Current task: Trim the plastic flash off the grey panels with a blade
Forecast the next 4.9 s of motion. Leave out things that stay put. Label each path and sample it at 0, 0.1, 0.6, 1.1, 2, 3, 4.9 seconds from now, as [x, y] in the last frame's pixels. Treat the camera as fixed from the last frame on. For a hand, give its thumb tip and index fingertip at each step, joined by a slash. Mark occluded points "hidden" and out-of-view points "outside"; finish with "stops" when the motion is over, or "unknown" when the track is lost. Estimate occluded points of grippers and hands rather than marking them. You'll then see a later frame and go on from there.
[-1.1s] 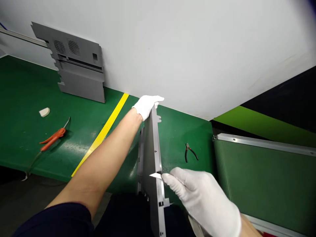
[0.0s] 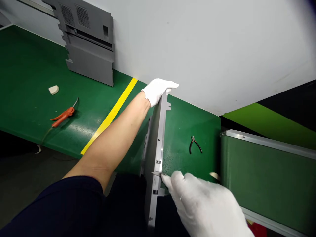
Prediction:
cream-handled utility knife: [162, 175] [162, 175] [166, 171] [170, 167] [169, 99] [168, 102] [216, 171]

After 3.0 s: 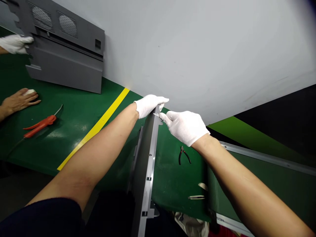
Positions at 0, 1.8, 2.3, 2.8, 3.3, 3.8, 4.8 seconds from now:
grey plastic panel: [146, 172] hidden [175, 178] [161, 174] [157, 170] [158, 168] [156, 167]
cream-handled utility knife: [160, 116] [204, 184] [247, 174] [190, 153] [183, 186] [179, 205] [171, 211]
right hand: [160, 115]/[171, 124] [200, 175]/[188, 180] [239, 162]/[219, 172] [175, 144]/[182, 156] [191, 192]/[185, 203] [183, 209]/[193, 230] [177, 214]/[189, 230]

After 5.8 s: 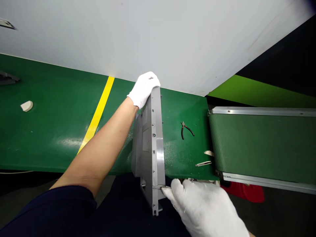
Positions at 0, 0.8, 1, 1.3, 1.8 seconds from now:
grey plastic panel: [150, 149] [149, 147] [148, 149] [145, 154] [144, 147]
cream-handled utility knife: [163, 188] [164, 179] [168, 168] [173, 135] [150, 89]
left hand: [159, 85]/[155, 85] [160, 81]/[153, 84] [157, 82]/[151, 84] [154, 74]/[144, 83] [146, 71]/[140, 81]
right hand: [169, 188]/[182, 198] [148, 190]/[169, 190] [166, 177]/[173, 185] [174, 134]/[175, 148] [150, 85]/[160, 100]

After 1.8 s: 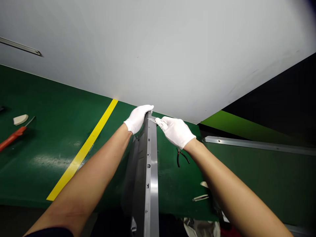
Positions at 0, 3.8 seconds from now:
cream-handled utility knife: [156, 121] [176, 125]
right hand: [157, 119]/[164, 131] [177, 115]/[168, 124]

